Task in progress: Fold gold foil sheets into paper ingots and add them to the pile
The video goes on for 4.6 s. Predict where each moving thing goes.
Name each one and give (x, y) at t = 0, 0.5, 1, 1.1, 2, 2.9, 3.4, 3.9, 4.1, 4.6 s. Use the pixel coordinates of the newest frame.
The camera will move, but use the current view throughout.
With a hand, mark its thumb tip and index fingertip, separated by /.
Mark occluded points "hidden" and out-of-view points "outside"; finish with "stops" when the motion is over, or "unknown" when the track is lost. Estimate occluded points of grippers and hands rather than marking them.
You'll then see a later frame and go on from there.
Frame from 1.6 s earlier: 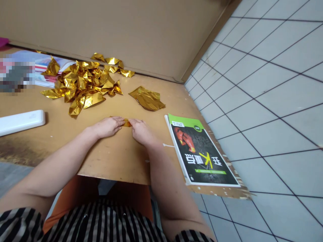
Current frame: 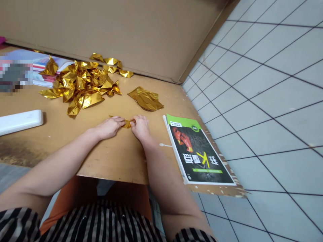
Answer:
left hand: (120, 125)/(126, 126) (121, 125)/(127, 127) (120, 125)/(125, 124) (119, 124)/(123, 123) (114, 121)/(117, 122) (122, 127)/(123, 126) (122, 126)/(122, 126) (114, 118)/(114, 120) (112, 117)/(112, 118) (111, 120)/(110, 120)

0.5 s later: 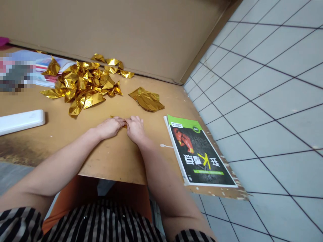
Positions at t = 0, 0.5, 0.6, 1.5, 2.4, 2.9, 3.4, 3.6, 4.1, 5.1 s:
left hand: (122, 126)/(128, 127) (121, 125)/(126, 125) (120, 124)/(124, 124) (115, 122)/(118, 123) (123, 127)/(123, 127) (122, 126)/(123, 126) (115, 118)/(114, 120) (113, 118)/(113, 119) (111, 120)/(111, 120) (111, 122)/(113, 125)
right hand: (128, 123)/(124, 122) (129, 124)/(125, 124) (130, 124)/(126, 124) (133, 125)/(130, 126) (134, 125)/(130, 126) (129, 125)/(125, 124) (131, 122)/(130, 124) (132, 123)/(131, 123) (132, 127)/(130, 126) (132, 126)/(128, 128)

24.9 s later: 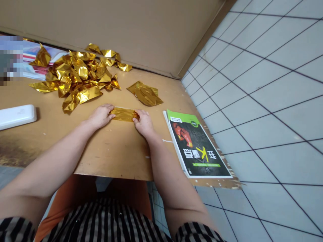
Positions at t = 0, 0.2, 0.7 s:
left hand: (114, 114)/(116, 110) (113, 114)/(117, 107) (112, 114)/(115, 102)

